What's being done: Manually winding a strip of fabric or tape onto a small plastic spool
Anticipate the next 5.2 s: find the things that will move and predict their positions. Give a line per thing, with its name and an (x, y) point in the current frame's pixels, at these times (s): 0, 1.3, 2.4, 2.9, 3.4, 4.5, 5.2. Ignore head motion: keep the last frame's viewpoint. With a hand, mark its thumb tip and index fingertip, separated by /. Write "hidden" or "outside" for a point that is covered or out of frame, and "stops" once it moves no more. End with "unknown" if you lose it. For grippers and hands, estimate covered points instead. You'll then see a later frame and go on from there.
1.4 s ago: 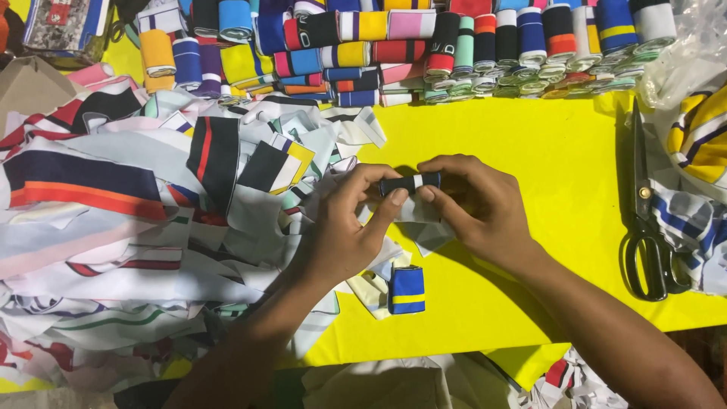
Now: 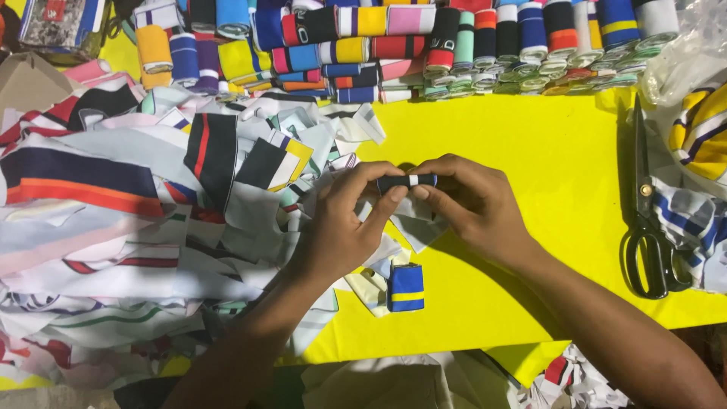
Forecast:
left hand: (401, 197)/(401, 175) (399, 192)/(392, 168) (398, 198)/(395, 172) (400, 192)/(393, 167) (395, 187)/(384, 157) (397, 195)/(391, 174) (398, 196)/(392, 171)

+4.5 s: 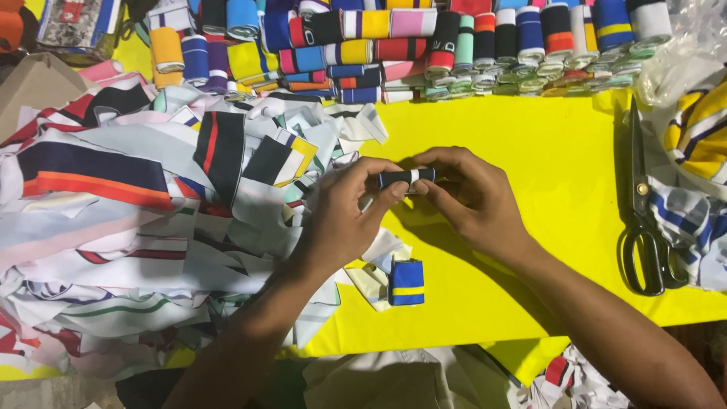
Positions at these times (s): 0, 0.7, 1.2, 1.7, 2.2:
dark navy fabric roll with white stripe: (407, 177) (409, 175) (410, 181) (419, 82) hidden
left hand: (401, 190)/(396, 170) (402, 190)/(397, 168) (409, 203)/(399, 175) (409, 203)/(403, 153) (376, 89)/(378, 32)
right hand: (423, 192)/(416, 157) (423, 187)/(413, 162) (429, 189)/(424, 157) (436, 72)/(433, 48) unknown

